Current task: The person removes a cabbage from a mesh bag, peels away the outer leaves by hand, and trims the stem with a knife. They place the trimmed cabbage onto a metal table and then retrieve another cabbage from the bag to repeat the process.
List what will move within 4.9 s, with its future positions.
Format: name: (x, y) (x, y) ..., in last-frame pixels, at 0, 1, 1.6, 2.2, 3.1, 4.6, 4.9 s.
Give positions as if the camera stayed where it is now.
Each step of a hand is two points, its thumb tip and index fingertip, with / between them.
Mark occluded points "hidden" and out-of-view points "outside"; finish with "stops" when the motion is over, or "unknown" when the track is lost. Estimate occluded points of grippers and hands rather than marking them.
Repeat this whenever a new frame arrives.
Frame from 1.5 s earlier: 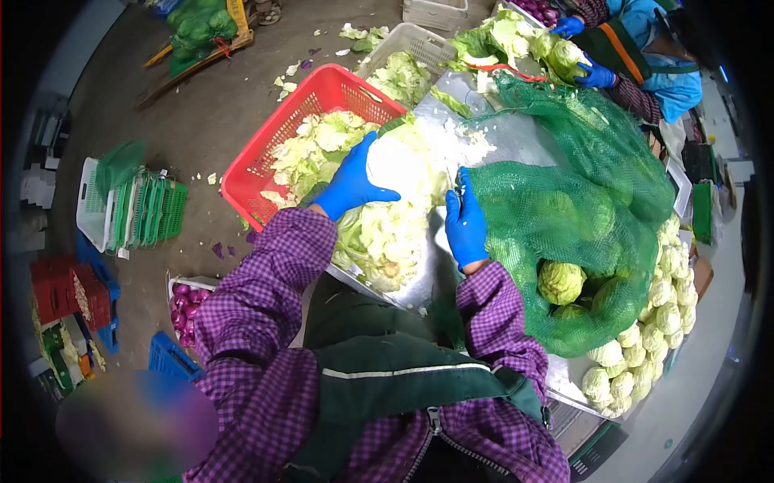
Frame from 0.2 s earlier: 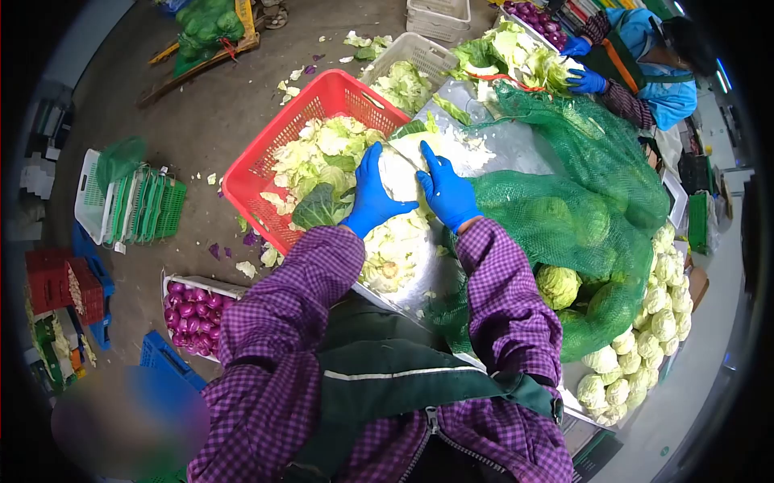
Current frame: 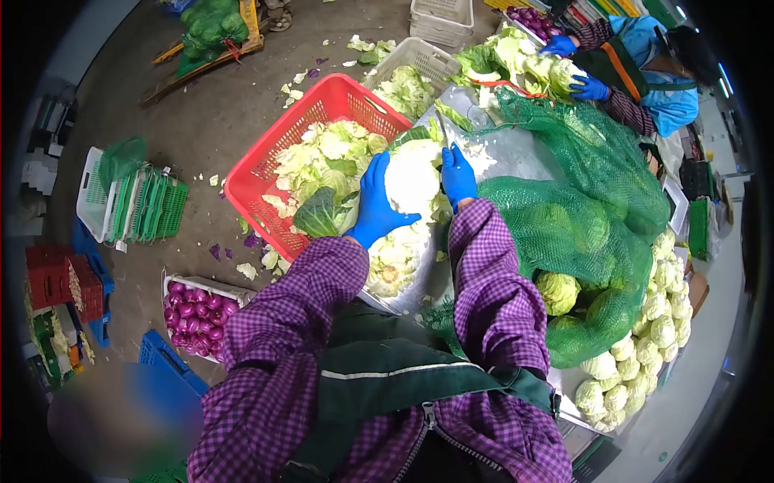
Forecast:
pale peeled cabbage: (411, 181) (415, 187) (410, 193) (409, 187) (296, 143) (309, 169) (304, 175)
curved knife with wooden handle: (445, 136) (441, 150) (435, 177) (436, 189) (336, 135) (388, 141) (351, 153)
left hand: (417, 214)/(384, 155) (416, 217)/(394, 156) (413, 226)/(386, 162) (412, 222)/(386, 157) (284, 159)/(276, 134) (270, 185)/(292, 151) (279, 198)/(291, 142)
right hand: (447, 149)/(456, 141) (443, 166)/(446, 151) (415, 212)/(435, 177) (412, 203)/(439, 176) (318, 181)/(350, 127) (368, 149)/(374, 147) (331, 162)/(341, 143)

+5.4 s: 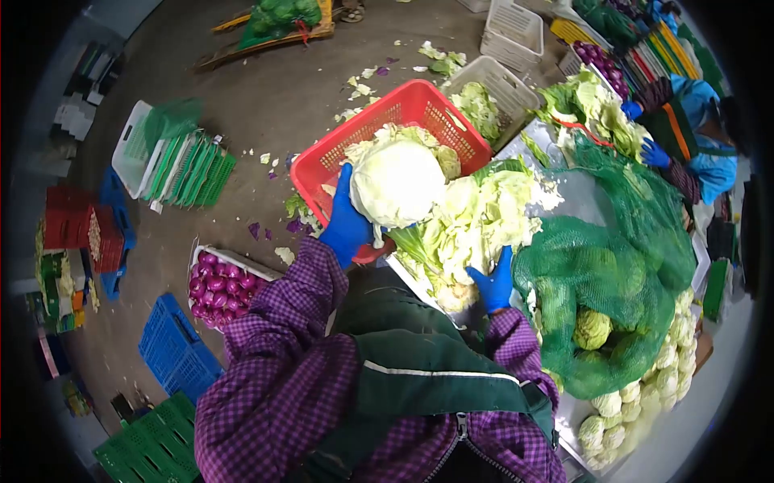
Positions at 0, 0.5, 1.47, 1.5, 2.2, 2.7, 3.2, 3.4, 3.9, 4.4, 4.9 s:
pale peeled cabbage: (398, 184) (387, 186) (409, 208) (409, 208) (432, 191) (450, 207) (409, 206) (412, 206) (420, 204) (442, 206) (432, 216)
curved knife with wooden handle: (490, 260) (464, 189) (479, 215) (486, 212) (469, 216) (504, 180) (518, 175) (469, 195) (528, 201) (498, 197) (461, 222)
heap of loose cabbage leaves: (466, 235) (455, 275) stops
left hand: (343, 164)/(381, 156) (351, 165)/(386, 159) (374, 175)/(409, 176) (373, 175)/(408, 177) (392, 168)/(421, 168) (427, 197)/(433, 177) (369, 181)/(402, 176) (358, 187)/(398, 179) (405, 228)/(400, 193) (435, 175)/(442, 164) (415, 205)/(423, 184)
right hand: (468, 266)/(505, 240) (436, 208)/(441, 191) (460, 214)/(465, 197) (464, 211)/(467, 198) (461, 233)/(482, 190) (499, 191)/(513, 167) (502, 192)/(527, 178) (440, 234)/(472, 190) (486, 220)/(485, 215) (454, 239)/(486, 191) (459, 242)/(480, 205)

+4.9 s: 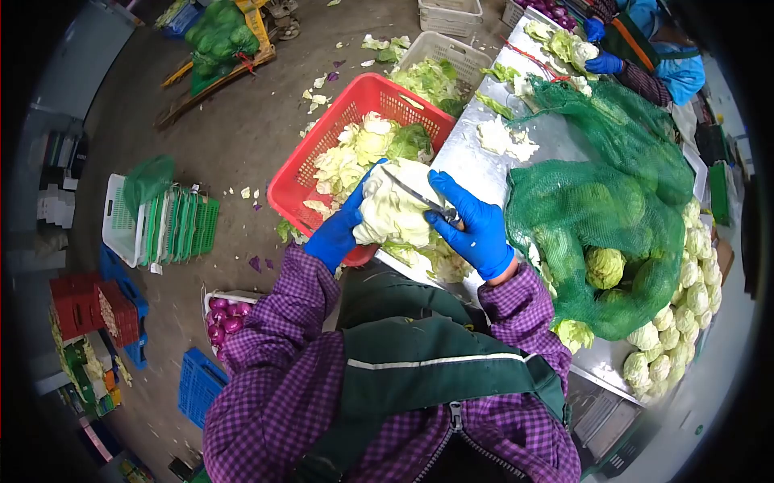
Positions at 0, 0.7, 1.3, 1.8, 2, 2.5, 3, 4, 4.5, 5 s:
pale peeled cabbage: (398, 202) (390, 185) (389, 189) (383, 192) (388, 195) (384, 221) (387, 202) (370, 205) (367, 203) (390, 191)
curved knife with wooden handle: (423, 199) (430, 185) (426, 167) (460, 175) (433, 166) (463, 155) (433, 169) (434, 159) (486, 158) (410, 196)
left hand: (373, 197)/(383, 174) (397, 211)/(359, 142) (386, 213)/(357, 150) (388, 230)/(348, 148) (392, 236)/(354, 150) (346, 233)/(374, 184) (340, 211)/(358, 169) (313, 190)/(362, 183) (321, 193)/(365, 182) (349, 190)/(376, 175)
right hand: (429, 220)/(436, 176) (436, 208)/(443, 186) (414, 203)/(433, 157) (435, 190)/(445, 165) (421, 210)/(431, 175) (450, 190)/(455, 193) (430, 189)/(412, 184) (415, 197)/(414, 163) (457, 177)/(454, 174) (434, 222)/(435, 174)

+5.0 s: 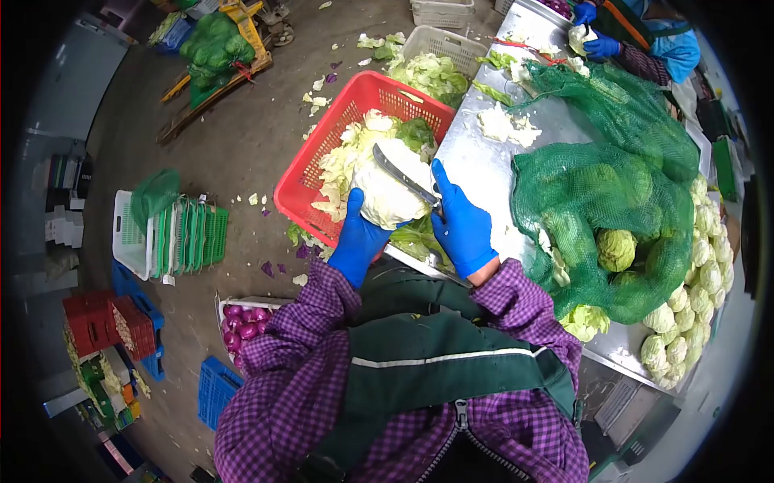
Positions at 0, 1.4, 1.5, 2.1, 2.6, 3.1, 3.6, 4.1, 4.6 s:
pale peeled cabbage: (393, 185) (440, 166) (462, 159) (518, 149) (551, 198) (592, 265) (650, 328) (691, 333) (686, 322)
curved knife with wooden handle: (414, 187) (458, 220) (466, 218) (500, 217) (582, 217) (629, 274) (628, 348) (646, 368) (650, 361)
heap of loose cabbage leaves: (420, 239) (420, 239) (420, 239) (411, 211) (420, 235) hidden hidden hidden hidden
left hand: (352, 186)/(378, 170) (424, 218)/(386, 141) (427, 211)/(398, 141) (452, 258)/(470, 226) (514, 232)/(522, 185) (570, 293)/(563, 235) (646, 324)/(646, 299) (691, 336)/(689, 314) (669, 359)/(673, 344)
right hand: (439, 213)/(436, 164) (480, 169)/(446, 163) (497, 167)/(460, 156) (556, 183)/(525, 161) (571, 226)/(551, 218) (621, 276)/(611, 254) (640, 347)/(641, 325) (650, 361)/(649, 353) (648, 354)/(648, 345)

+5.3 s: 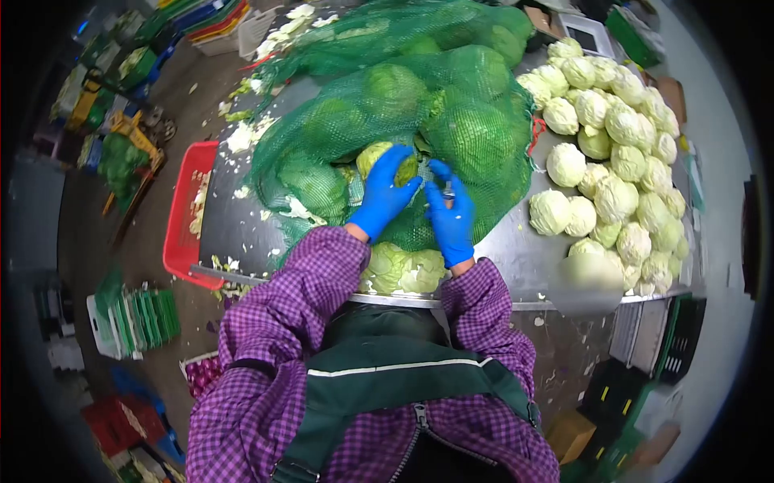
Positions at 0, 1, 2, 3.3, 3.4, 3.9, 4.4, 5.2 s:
curved knife with wooden handle: (446, 191) (473, 137) (247, 218) (229, 228) (227, 221) (217, 208) (197, 186) (197, 198)
green leafy cabbage: (385, 164) (372, 173) (211, 237) (206, 230) (204, 227) (199, 229) (190, 226) (202, 221)
green mesh bag of cabbages: (393, 139) (405, 139) (306, 140) stops
left hand: (421, 185)/(407, 150) (349, 167)/(369, 157) (167, 244)/(180, 231) (195, 222)/(187, 217) (193, 216)/(187, 211) (178, 224)/(184, 215) (176, 227)/(176, 228) (198, 223)/(180, 215)
right hand: (427, 189)/(434, 173) (455, 150)/(463, 144) (233, 221)/(241, 220) (232, 234)/(234, 229) (234, 232)/(236, 227) (226, 222)/(226, 215) (197, 194)/(201, 178) (201, 206)/(192, 181)

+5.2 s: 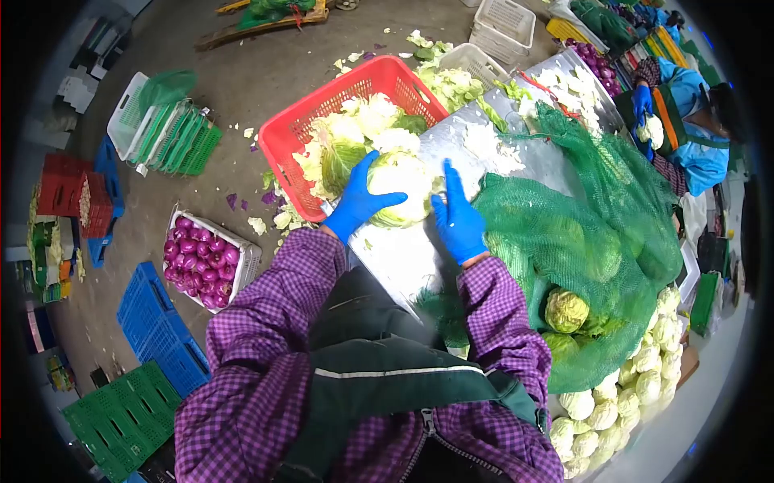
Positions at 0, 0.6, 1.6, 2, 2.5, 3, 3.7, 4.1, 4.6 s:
curved knife with wooden handle: (440, 187) (433, 171) (411, 142) (438, 183) (425, 156) (461, 179) (450, 142) (452, 142) (455, 226)
green leafy cabbage: (398, 190) (389, 191) (395, 177) (399, 185) (401, 175) (403, 177) (415, 167) (420, 168) (421, 170)
left hand: (402, 198)/(377, 153) (385, 192)/(359, 160) (402, 169)/(390, 142) (389, 169)/(365, 134) (403, 180)/(395, 142) (409, 196)/(371, 142) (419, 195)/(395, 132) (420, 194)/(403, 129) (430, 192)/(389, 144)
right hand: (435, 199)/(451, 164) (435, 191)/(445, 170) (418, 163)/(425, 137) (437, 195)/(442, 188) (421, 171)/(429, 141) (458, 196)/(453, 196) (447, 162)/(450, 155) (448, 151)/(457, 144) (461, 216)/(452, 214)

